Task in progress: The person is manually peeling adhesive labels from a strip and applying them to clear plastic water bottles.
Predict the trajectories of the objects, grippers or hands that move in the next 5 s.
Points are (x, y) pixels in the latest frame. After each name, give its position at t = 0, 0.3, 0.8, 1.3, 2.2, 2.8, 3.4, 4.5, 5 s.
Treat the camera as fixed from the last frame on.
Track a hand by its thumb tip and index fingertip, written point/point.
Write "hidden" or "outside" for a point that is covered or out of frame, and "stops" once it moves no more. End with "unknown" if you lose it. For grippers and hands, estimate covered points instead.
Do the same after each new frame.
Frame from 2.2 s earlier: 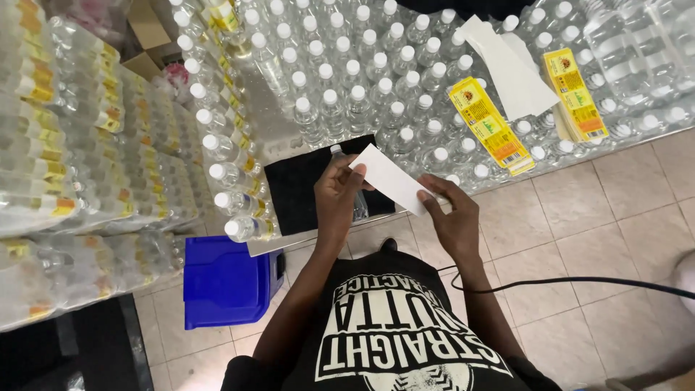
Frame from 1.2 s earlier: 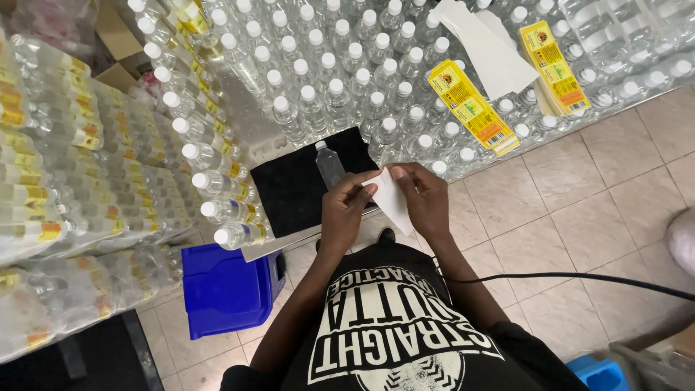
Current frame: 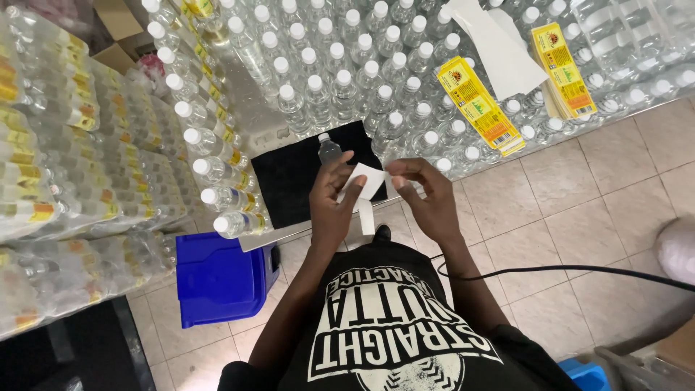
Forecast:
yellow adhesive label: (367, 187) (370, 189) (360, 190) (381, 186) (589, 234) (366, 197) (323, 189) (341, 189) (341, 190)
white backing paper strip: (365, 187) (370, 189) (355, 204) (347, 180) (563, 68) (511, 62) stops
left hand: (363, 178)/(350, 151) (354, 176)/(340, 159) (374, 204)/(364, 171) (325, 162)/(346, 158) (533, 75)/(527, 49) (365, 224)/(343, 188) (315, 196)/(312, 188) (339, 196)/(333, 199) (339, 197)/(334, 202)
right hand: (391, 176)/(389, 168) (392, 176)/(388, 174) (361, 194)/(357, 188) (402, 185)/(398, 180) (614, 244)/(609, 231) (380, 184)/(361, 172) (349, 214)/(345, 205) (355, 183)/(359, 183) (356, 185)/(359, 186)

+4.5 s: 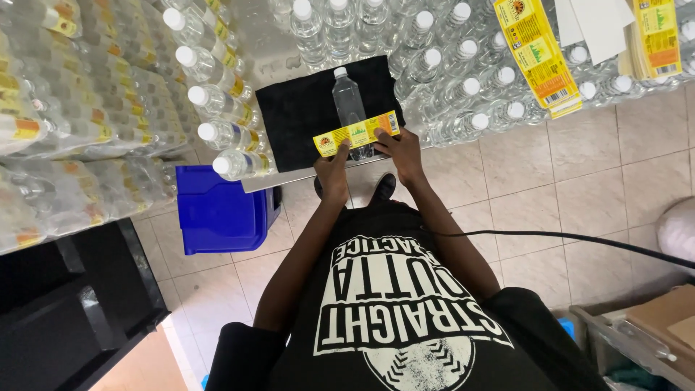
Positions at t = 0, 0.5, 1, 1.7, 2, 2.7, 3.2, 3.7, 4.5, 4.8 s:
clear plastic bottle with white cap: (350, 109) (350, 109) (350, 109) (342, 105) (328, 132) (344, 144) (395, 149) (553, 115) (405, 107) (325, 91)
yellow adhesive label: (356, 134) (356, 135) (352, 137) (352, 136) (364, 147) (379, 163) (415, 170) (455, 116) (404, 136) (330, 49)
left hand: (354, 141)/(347, 144) (354, 143)/(347, 147) (349, 144)/(344, 145) (347, 153)/(319, 137) (290, 166)/(256, 124) (364, 131)/(326, 111) (448, 165)/(414, 111) (506, 183)/(507, 146) (389, 154)/(366, 93) (324, 80)/(312, 51)
right hand: (373, 129)/(377, 129) (373, 131)/(376, 131) (366, 134)/(371, 134) (353, 145)/(378, 127) (371, 173)/(380, 125) (365, 180)/(377, 118) (412, 195)/(428, 126) (542, 118)/(566, 74) (380, 132)/(388, 78) (301, 117)/(316, 53)

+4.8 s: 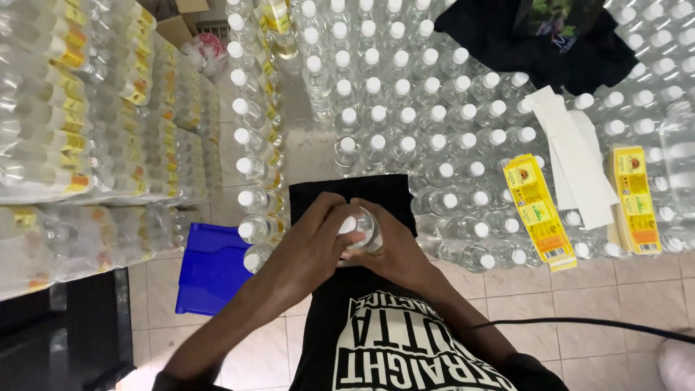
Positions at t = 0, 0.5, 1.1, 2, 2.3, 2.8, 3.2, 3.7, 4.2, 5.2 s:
clear plastic bottle with white cap: (358, 230) (267, 13) (276, 15) (271, 20) stops
clear plastic bottle with white cap: (319, 92) (319, 92) (319, 92) (319, 84) (322, 118) (369, 228) (390, 243) (385, 241) (390, 257) (390, 257)
yellow adhesive label: (365, 185) (271, 43) (281, 39) stops
yellow adhesive label: (536, 210) (536, 210) (536, 210) (536, 210) (536, 210) (536, 210) (536, 210) (538, 212) (535, 211) (446, 295)
left hand: (364, 237)/(357, 210) outside (262, 2)/outside (308, 80)/(318, 59) (305, 109)/(300, 88) (320, 168)/(315, 167) (358, 184)/(351, 183) (363, 180)/(350, 177) (342, 230)/(335, 217) (453, 297)/(449, 270)
right hand: (337, 255)/(356, 197) (418, 212)/(439, 174) (429, 201)/(444, 174) (432, 220)/(435, 197) (459, 248)/(468, 226) (579, 246)/(592, 233) (533, 262)/(543, 240) (535, 262)/(536, 255) (541, 262)/(541, 254) (471, 275)/(468, 263)

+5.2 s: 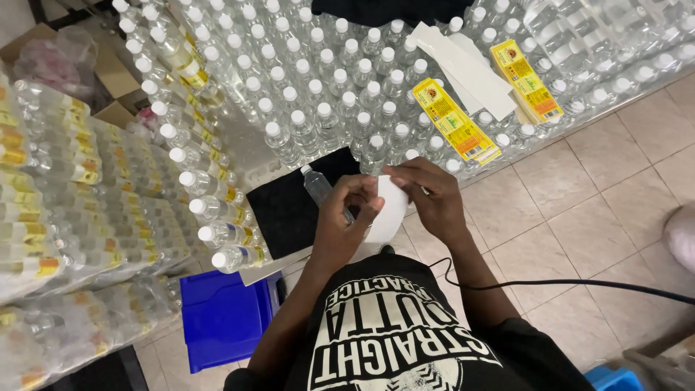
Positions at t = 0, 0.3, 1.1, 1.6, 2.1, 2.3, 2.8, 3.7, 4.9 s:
yellow adhesive label: (388, 209) (384, 212) (379, 204) (381, 209) (388, 231) (402, 203) (371, 199) (384, 230) (377, 225)
white backing paper strip: (388, 209) (384, 212) (379, 204) (381, 209) (388, 231) (402, 203) (371, 199) (384, 231) (377, 226)
left hand: (383, 199)/(376, 181) (374, 194)/(370, 183) (370, 200)/(372, 194) (369, 205)/(366, 194) (369, 203)/(371, 197) (400, 227)/(379, 187) (361, 202)/(353, 193) (374, 206)/(377, 201) (373, 203)/(381, 198)
right hand: (394, 178)/(388, 169) (380, 186)/(376, 169) (368, 210)/(374, 189) (374, 207)/(376, 192) (369, 215)/(374, 188) (404, 191)/(418, 167) (379, 215)/(387, 190) (376, 200)/(369, 196) (384, 199)/(379, 195)

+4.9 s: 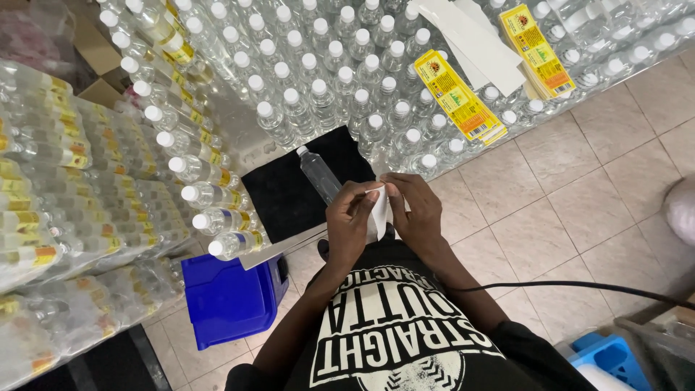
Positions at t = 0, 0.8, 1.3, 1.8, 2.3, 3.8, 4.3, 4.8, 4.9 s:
yellow adhesive label: (379, 211) (378, 200) (382, 182) (386, 190) (624, 193) (321, 186) (335, 193) stops
white backing paper strip: (379, 211) (378, 200) (380, 184) (381, 198) (461, 49) (471, 51) stops
left hand: (376, 189)/(383, 183) (378, 194)/(359, 162) (357, 203)/(353, 178) (373, 186)/(387, 177) (439, 4)/(448, 19) (308, 198)/(304, 199) (324, 206)/(318, 208) stops
right hand: (387, 184)/(382, 179) (400, 190)/(400, 175) (397, 182)/(396, 182) (392, 196)/(389, 188) (672, 231)/(670, 234) (340, 188)/(337, 191) (341, 187)/(346, 186) stops

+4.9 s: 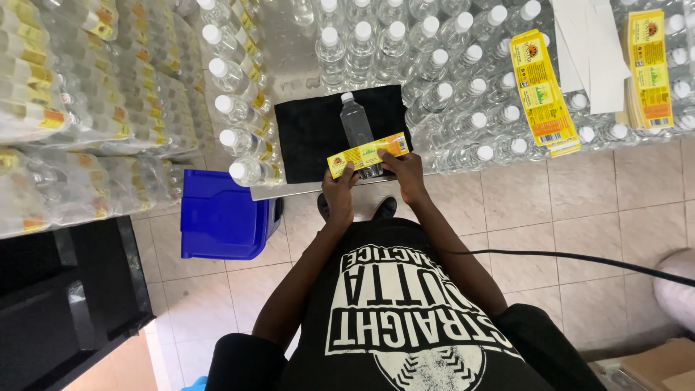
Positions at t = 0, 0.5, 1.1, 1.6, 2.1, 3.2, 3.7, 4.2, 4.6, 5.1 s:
clear plastic bottle with white cap: (357, 128) (357, 128) (356, 128) (351, 127) (335, 141) (429, 167) (553, 160) (467, 172) (396, 131) (291, 53)
yellow adhesive label: (368, 154) (368, 154) (366, 149) (378, 160) (381, 150) (390, 165) (496, 154) (438, 181) (374, 130) (293, 65)
left hand: (352, 162)/(345, 165) (353, 162)/(346, 168) (357, 160)/(350, 164) (317, 158)/(298, 130) (335, 117)/(304, 112) (481, 186)/(453, 139) (495, 191)/(494, 165) (465, 196)/(446, 155) (358, 136)/(350, 98) (288, 20)/(276, 2)
right hand: (377, 151)/(381, 152) (377, 151)/(381, 153) (361, 160)/(376, 147) (373, 184)/(383, 153) (372, 197)/(394, 161) (402, 201)/(427, 148) (560, 164)/(570, 133) (440, 193)/(467, 147) (370, 142)/(389, 103) (300, 91)/(327, 34)

